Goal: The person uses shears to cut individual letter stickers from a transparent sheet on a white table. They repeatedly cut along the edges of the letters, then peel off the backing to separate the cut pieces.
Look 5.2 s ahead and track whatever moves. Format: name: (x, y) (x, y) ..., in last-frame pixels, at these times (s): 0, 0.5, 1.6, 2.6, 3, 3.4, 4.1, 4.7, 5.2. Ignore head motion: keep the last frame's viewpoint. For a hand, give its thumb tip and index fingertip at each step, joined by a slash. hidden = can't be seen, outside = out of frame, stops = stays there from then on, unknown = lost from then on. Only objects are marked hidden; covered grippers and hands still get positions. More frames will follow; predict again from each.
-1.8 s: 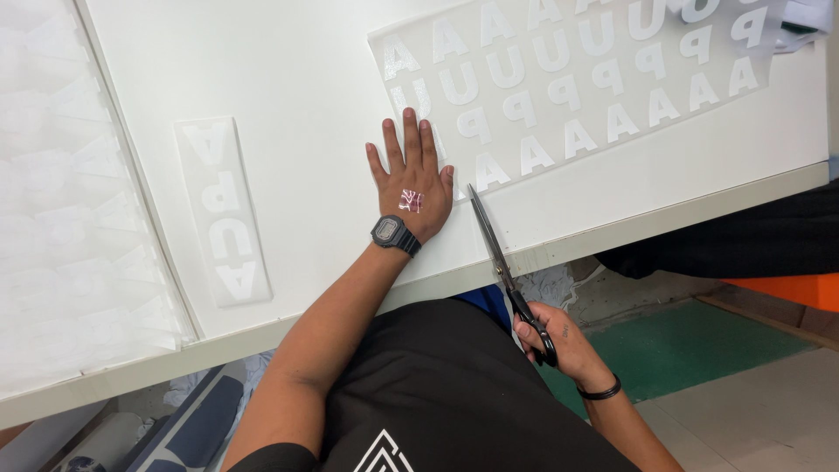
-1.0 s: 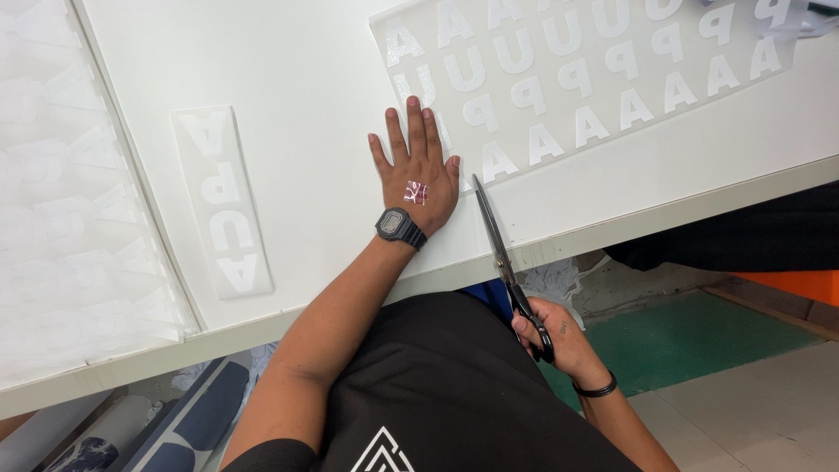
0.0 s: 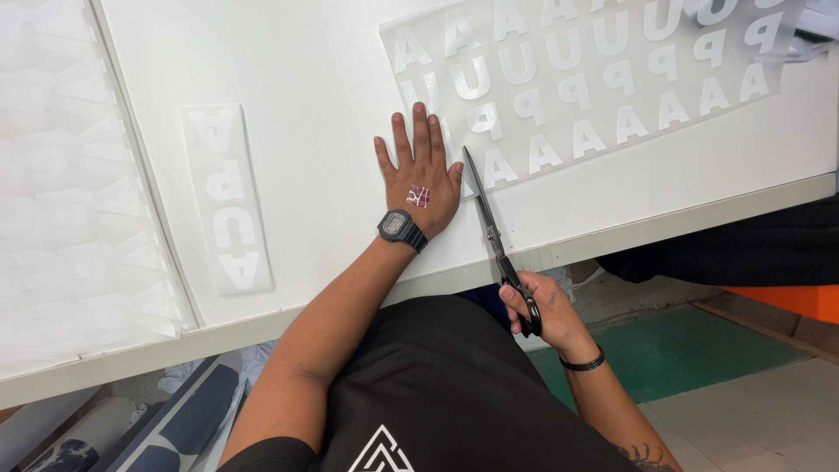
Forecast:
black-handled shears: (496, 241) (489, 214) (470, 135) (530, 269) (520, 287) (520, 269) (523, 268) (517, 239) (521, 237)
transparent sheet of white letters: (577, 83) (577, 78) (592, 65) (592, 54) (575, 81) (575, 81) (585, 78) (585, 70) (590, 65)
clear AUPA letter strip: hidden hidden hidden (424, 153) (430, 182) stops
left hand: (458, 166)/(430, 118) (460, 164)/(433, 117) (463, 164)/(436, 117) (463, 144)/(452, 99) (476, 183)/(457, 148) (474, 178)/(459, 144) (482, 185)/(457, 132) (483, 182)/(460, 129) (475, 176)/(461, 128)
right hand: (499, 286)/(509, 304) (494, 258)/(500, 279) (480, 173)/(480, 198) (544, 324)/(535, 331) (529, 340)/(526, 347) (528, 318)/(529, 331) (529, 317)/(532, 330) (522, 286)/(527, 302) (528, 283)/(530, 299)

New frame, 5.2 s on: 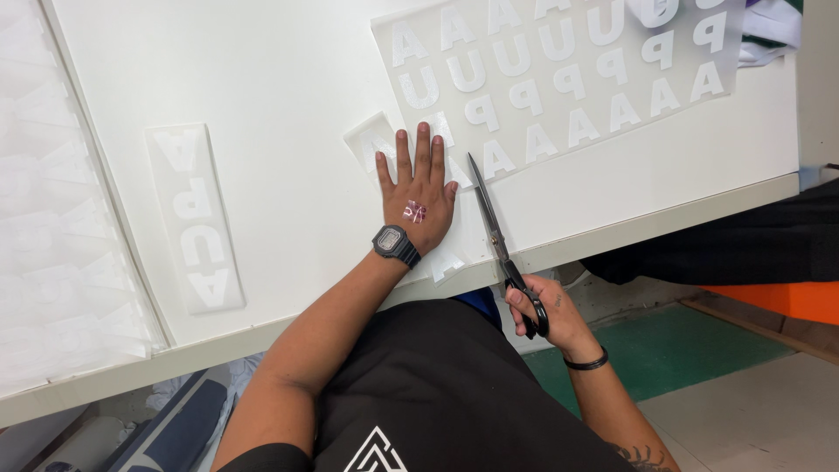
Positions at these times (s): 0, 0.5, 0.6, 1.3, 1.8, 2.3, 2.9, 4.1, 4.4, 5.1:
black-handled shears: (499, 244) (495, 227) (495, 222) (488, 196) (485, 176) (479, 150) (458, 91) (535, 278) (505, 292) (500, 274)
transparent sheet of white letters: (557, 73) (558, 69) (558, 68) (560, 70) (563, 67) (565, 65) (569, 59) (565, 71) (533, 101) (536, 91)
left hand: (451, 184)/(436, 138) (454, 183)/(439, 138) (455, 183)/(439, 137) (455, 184)/(441, 137) (458, 184)/(444, 136) (460, 184)/(444, 136) (462, 183)/(446, 136) (484, 155)/(462, 87) (447, 189)/(426, 123) (454, 188)/(434, 122)
right hand: (507, 289)/(510, 305) (504, 270)/(505, 286) (503, 266)/(504, 282) (499, 239)/(499, 256) (497, 216)/(497, 237) (493, 188)/(493, 210) (469, 115)/(470, 149) (547, 330)/(532, 333) (519, 349)/(515, 355) (508, 321)/(510, 335)

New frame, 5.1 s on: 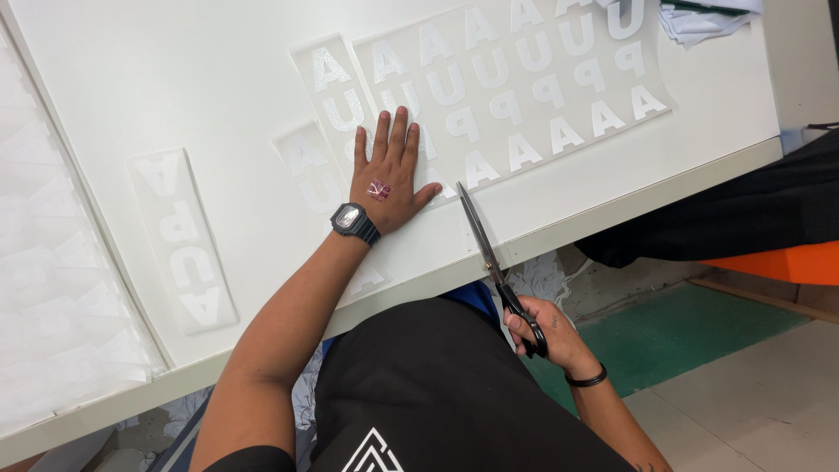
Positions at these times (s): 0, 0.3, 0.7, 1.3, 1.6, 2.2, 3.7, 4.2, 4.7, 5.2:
black-handled shears: (494, 267) (493, 267) (491, 268) (483, 243) (479, 226) (469, 193) (520, 179) (521, 284) (515, 266) (516, 265)
transparent sheet of white letters: (509, 83) (509, 83) (509, 85) (513, 84) (513, 85) (513, 82) (545, 74) (518, 90) stops
left hand: (440, 187)/(413, 124) (436, 187)/(410, 126) (444, 175)/(413, 127) (448, 175)/(416, 128) (448, 175)/(417, 127) (450, 174)/(419, 124) (441, 179)/(409, 128) (464, 169)/(430, 105) (468, 168)/(436, 108) (467, 169)/(436, 110)
right hand: (505, 314)/(510, 328) (503, 314)/(509, 329) (502, 315)/(507, 329) (489, 285)/(499, 304) (486, 267)/(494, 286) (477, 228)/(480, 249) (550, 233)/(529, 244) (539, 340)/(535, 350) (524, 313)/(525, 326) (524, 313)/(527, 327)

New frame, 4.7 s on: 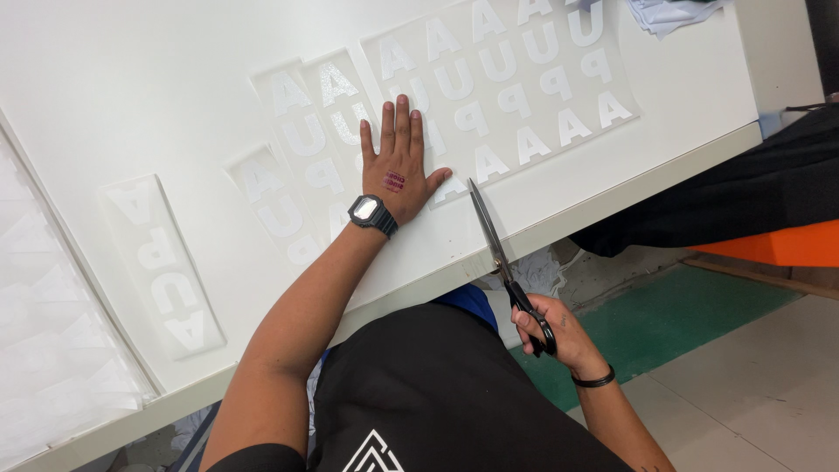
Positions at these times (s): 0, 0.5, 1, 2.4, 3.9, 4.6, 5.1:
black-handled shears: (503, 265) (504, 263) (503, 265) (484, 203) (449, 93) (540, 273) (530, 250)
transparent sheet of white letters: (496, 89) (495, 90) (494, 89) (498, 85) (506, 82) stops
left hand: (450, 169)/(415, 111) (450, 170)/(415, 113) (452, 169)/(419, 118) (458, 169)/(428, 118) (461, 169)/(431, 117) (475, 161)/(444, 103) (467, 163)/(433, 107)
right hand: (514, 311)/(518, 324) (515, 311)/(519, 324) (510, 312)/(518, 327) (494, 245)/(498, 262) (459, 114)/(461, 148) (552, 325)/(549, 334) (543, 299)/(545, 310)

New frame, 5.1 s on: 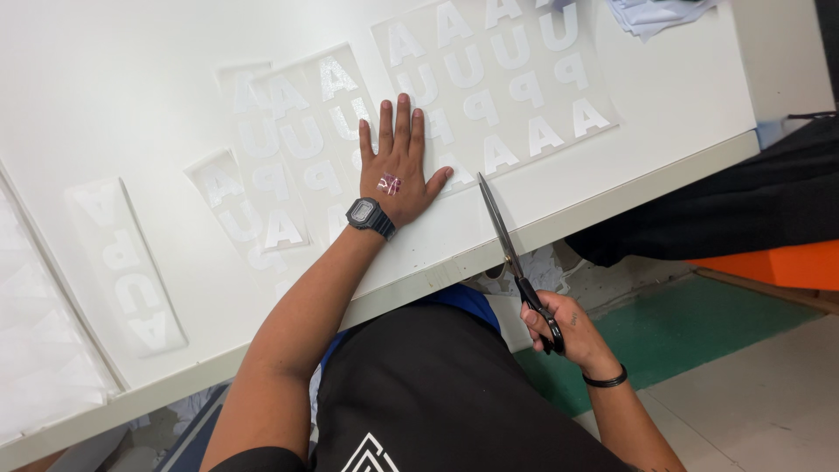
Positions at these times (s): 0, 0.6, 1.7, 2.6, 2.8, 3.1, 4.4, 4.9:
black-handled shears: (513, 260) (511, 259) (504, 223) (487, 155) (481, 138) (464, 99) (521, 268) (518, 254)
transparent sheet of white letters: (490, 87) (490, 80) (501, 74) (501, 74) (502, 74) (500, 74) (481, 84) (481, 87)
left hand: (448, 168)/(415, 111) (455, 156)/(420, 107) (469, 151)/(438, 102) (472, 149)/(442, 101) (471, 150)/(443, 101) (470, 150)/(442, 100) (462, 159)/(431, 105) (469, 160)/(437, 106)
right hand: (522, 310)/(527, 322) (520, 310)/(528, 323) (512, 267)/(519, 286) (498, 192)/(500, 214) (493, 173)/(496, 198) (471, 129)/(478, 159) (538, 324)/(534, 330) (529, 304)/(532, 316)

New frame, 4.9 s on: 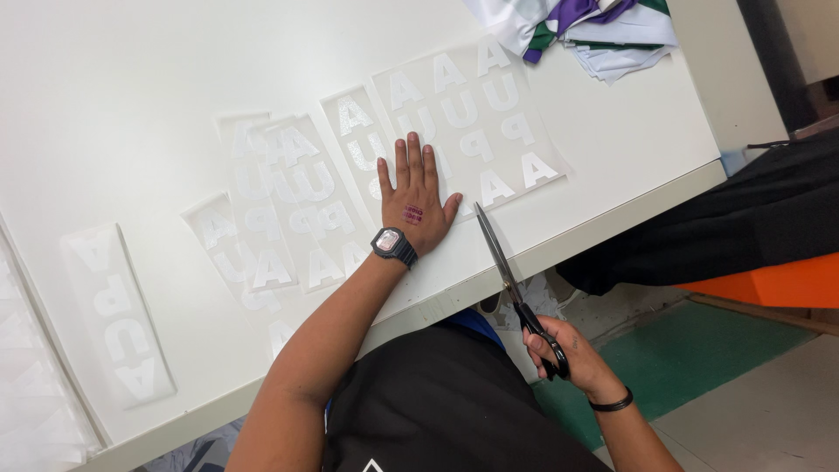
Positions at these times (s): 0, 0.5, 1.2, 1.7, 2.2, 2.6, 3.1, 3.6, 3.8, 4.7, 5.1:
black-handled shears: (511, 285) (513, 284) (511, 281) (510, 279) (503, 258) (496, 235) (490, 204) (475, 165) (464, 140) (551, 305) (519, 287)
left hand: (457, 196)/(424, 147) (458, 196)/(425, 147) (458, 195)/(427, 146) (460, 194)/(431, 148) (463, 193)/(433, 147) (464, 191)/(435, 145) (466, 190)/(436, 142) (468, 190)/(438, 143) (469, 190)/(438, 142) (467, 196)/(438, 134) (453, 198)/(425, 136)
right hand: (525, 334)/(529, 347) (529, 334)/(531, 347) (525, 329)/(533, 347) (523, 326)/(530, 345) (514, 300)/(527, 321) (507, 272)/(514, 293) (501, 237)/(507, 260) (487, 195)/(494, 221) (470, 162)/(478, 192) (570, 355)/(563, 368) (534, 337)/(539, 352)

